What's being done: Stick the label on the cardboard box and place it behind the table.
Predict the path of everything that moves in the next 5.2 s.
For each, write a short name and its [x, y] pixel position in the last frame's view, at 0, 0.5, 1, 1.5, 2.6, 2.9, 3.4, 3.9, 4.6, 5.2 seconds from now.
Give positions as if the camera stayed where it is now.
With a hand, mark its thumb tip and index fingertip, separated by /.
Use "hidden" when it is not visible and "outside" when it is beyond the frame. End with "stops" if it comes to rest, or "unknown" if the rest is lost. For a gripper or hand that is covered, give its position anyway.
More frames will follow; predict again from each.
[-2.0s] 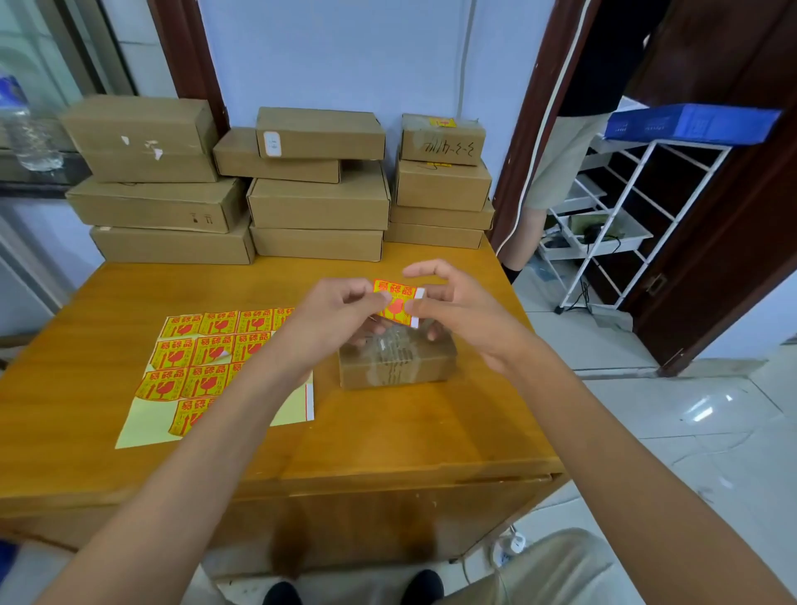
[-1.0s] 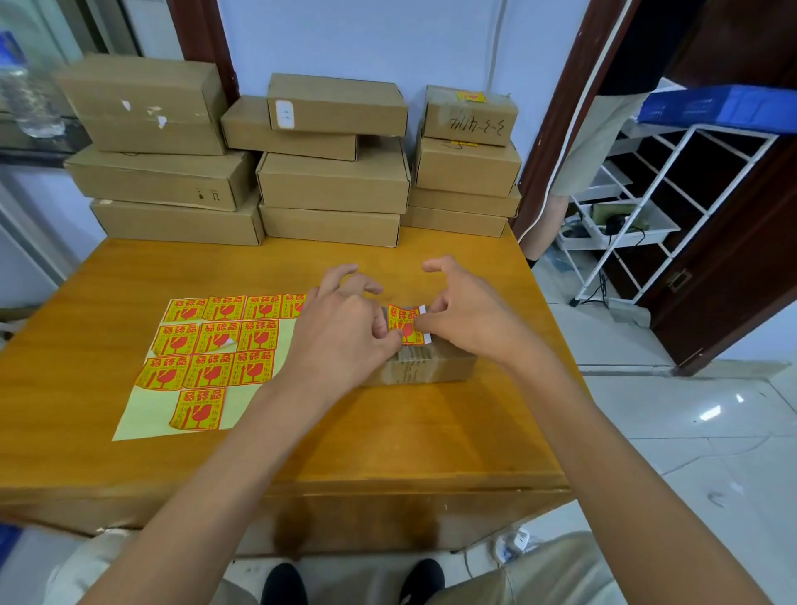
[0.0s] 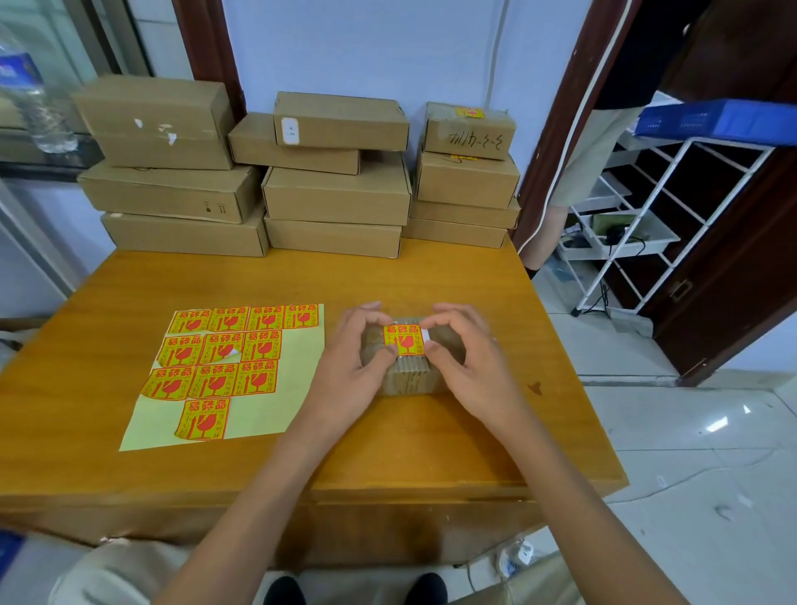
small taped cardboard box: [406, 359] [408, 359] [405, 358] [405, 358] [413, 370] [413, 368] [417, 361] [424, 350] [468, 87] [473, 92]
yellow fragile sticker with white edge: [405, 339] [405, 342] [403, 340] [403, 340] [411, 348] [410, 347] [417, 341] [419, 336] [465, 67] [470, 75]
left hand: [393, 346]/[395, 321] [392, 350]/[388, 322] [384, 343]/[388, 322] [384, 342]/[387, 320] [395, 351]/[400, 332] [405, 348]/[401, 332] [421, 385]/[407, 325] [413, 382]/[411, 317] [443, 101]/[429, 80] [445, 100]/[428, 101]
right hand: [426, 343]/[421, 328] [432, 344]/[424, 332] [426, 344]/[423, 330] [432, 338]/[425, 327] [443, 349]/[428, 341] [443, 349]/[428, 341] [447, 333]/[435, 333] [430, 385]/[442, 312] [470, 105]/[521, 80] [482, 103]/[517, 84]

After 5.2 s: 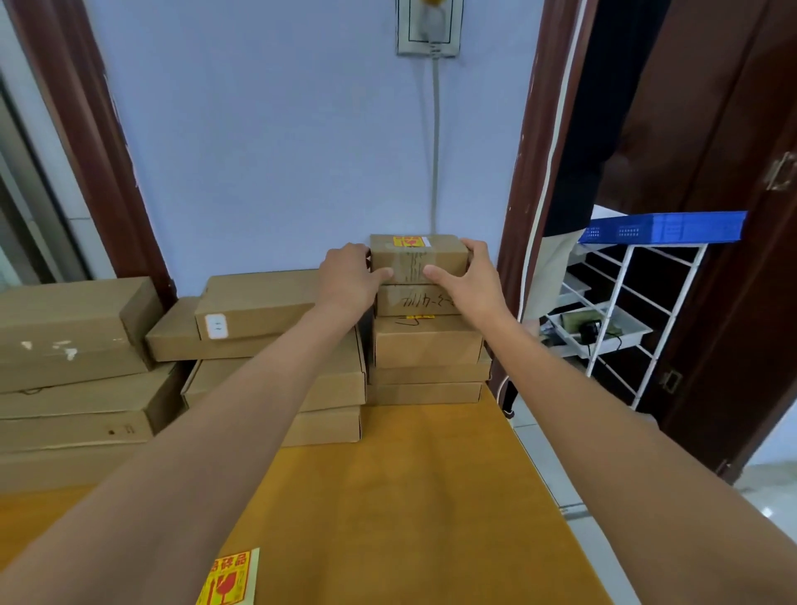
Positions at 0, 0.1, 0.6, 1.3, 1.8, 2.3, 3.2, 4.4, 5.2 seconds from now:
flat cardboard box with small white tag: [264, 303] [264, 303] [272, 302] [270, 405] outside outside stops
yellow sheet of fragile stickers: [233, 580] [233, 580] [233, 580] [233, 580] [233, 580] [233, 580] outside outside outside
left hand: [389, 268]/[372, 269] [389, 265]/[371, 264] [212, 283]/[194, 277] [181, 451]/[165, 400] outside outside outside outside outside/[372, 563]
right hand: [427, 269]/[460, 244] [424, 268]/[461, 238] [333, 305]/[334, 277] [364, 386]/[390, 342] outside/[500, 582] outside outside outside [395, 601]/[402, 514]

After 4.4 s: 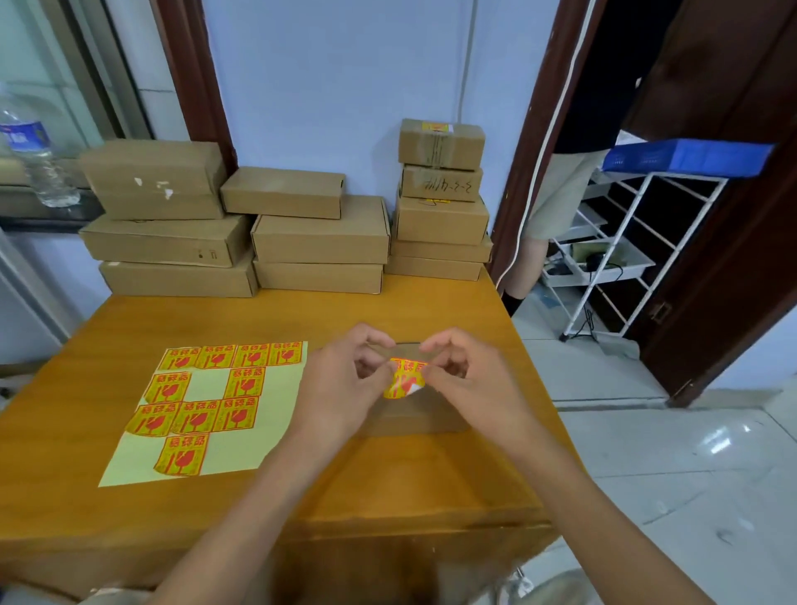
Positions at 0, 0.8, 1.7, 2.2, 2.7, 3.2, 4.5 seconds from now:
left hand: [395, 364]/[395, 349] [388, 364]/[390, 334] [384, 373]/[388, 358] [385, 379]/[383, 358] [386, 379]/[383, 360] [385, 382]/[383, 362] [386, 393]/[378, 350]
right hand: [421, 369]/[420, 351] [403, 363]/[412, 318] [410, 379]/[411, 366] [419, 380]/[415, 366] [417, 382]/[414, 366] [416, 385]/[414, 367] [419, 376]/[412, 357]

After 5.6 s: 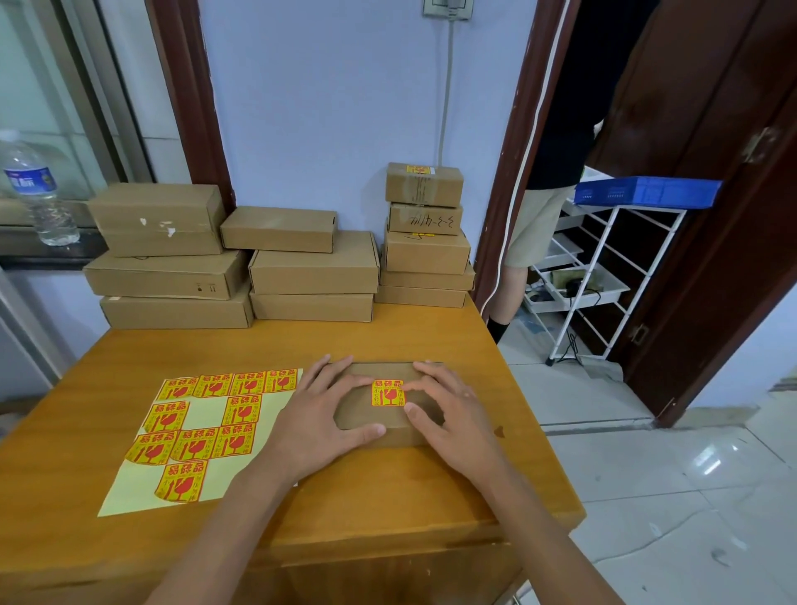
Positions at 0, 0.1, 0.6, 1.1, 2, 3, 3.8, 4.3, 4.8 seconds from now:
flat cardboard box with small white tag: [390, 404] [390, 404] [378, 391] [383, 389] [381, 380] [311, 324] [311, 334] stops
yellow fragile sticker: [387, 393] [387, 392] [385, 383] [387, 382] [386, 373] [317, 319] stops
plain flat cardboard box: [279, 230] [279, 230] [279, 230] [279, 230] [279, 230] [279, 230] [282, 225] [336, 298] [374, 419]
left hand: [386, 423]/[373, 374] [386, 423]/[373, 374] [378, 414]/[352, 362] [380, 408]/[375, 372] [367, 408]/[329, 351] [293, 347]/[260, 309] [220, 333]/[206, 305] [273, 335]/[248, 286] [331, 452]/[306, 400]
right hand: [408, 401]/[404, 387] [409, 401]/[404, 385] [395, 408]/[398, 373] [392, 415]/[399, 376] [395, 408]/[427, 350] [328, 348]/[368, 293] [297, 234]/[313, 237] [374, 326]/[390, 294] [404, 462]/[410, 415]

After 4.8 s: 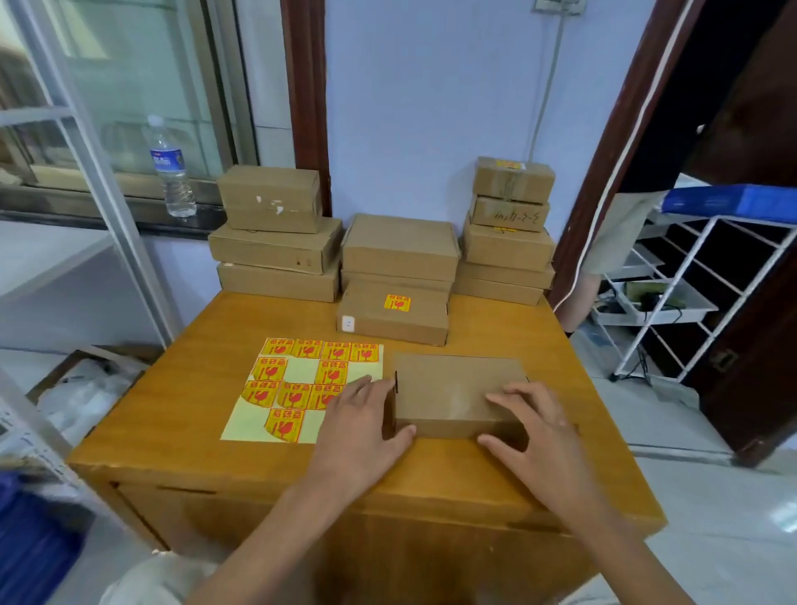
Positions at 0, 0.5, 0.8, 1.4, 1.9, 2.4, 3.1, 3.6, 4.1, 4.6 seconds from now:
yellow fragile sticker: [294, 395] [294, 395] [289, 397] [319, 364] [315, 377] [306, 371] [367, 376] [456, 394] [463, 381] [454, 388]
left hand: [415, 419]/[394, 370] [244, 422]/[246, 397] [240, 426]/[247, 408] [262, 434]/[247, 409] [319, 431]/[316, 395] [318, 426]/[307, 393] [333, 368]/[345, 389] [445, 377]/[450, 382] [461, 365]/[454, 346] [452, 366]/[450, 347]
right hand: [482, 438]/[489, 398] [280, 397]/[300, 381] [251, 408]/[284, 410] [322, 351]/[318, 362] [307, 372]/[308, 382] [286, 364]/[296, 374] [365, 394]/[376, 403] [475, 382]/[479, 375] [480, 371]/[483, 387] [462, 374]/[479, 390]

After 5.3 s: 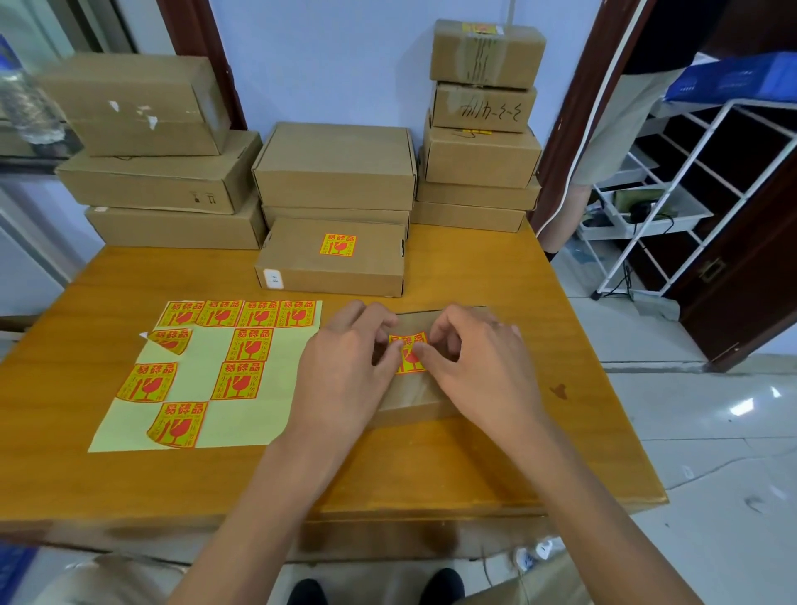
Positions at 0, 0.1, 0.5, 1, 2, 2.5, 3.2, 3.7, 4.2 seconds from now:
plain flat cardboard box: [411, 374] [411, 376] [415, 389] [413, 400] stops
yellow fragile sticker: [408, 353] [409, 353] [412, 372] [411, 380] stops
left hand: [401, 339]/[395, 319] [404, 342]/[391, 315] [399, 368]/[395, 330] [395, 381]/[397, 358] [396, 388]/[395, 363] [391, 387]/[392, 356] [392, 389]/[397, 370] [393, 391]/[391, 384] [401, 387]/[401, 355]
right hand: [412, 341]/[436, 346] [418, 347]/[429, 330] [434, 367]/[440, 325] [434, 384]/[427, 360] [433, 387]/[431, 365] [437, 381]/[432, 359] [439, 386]/[436, 376] [436, 388]/[438, 382] [430, 386]/[428, 359]

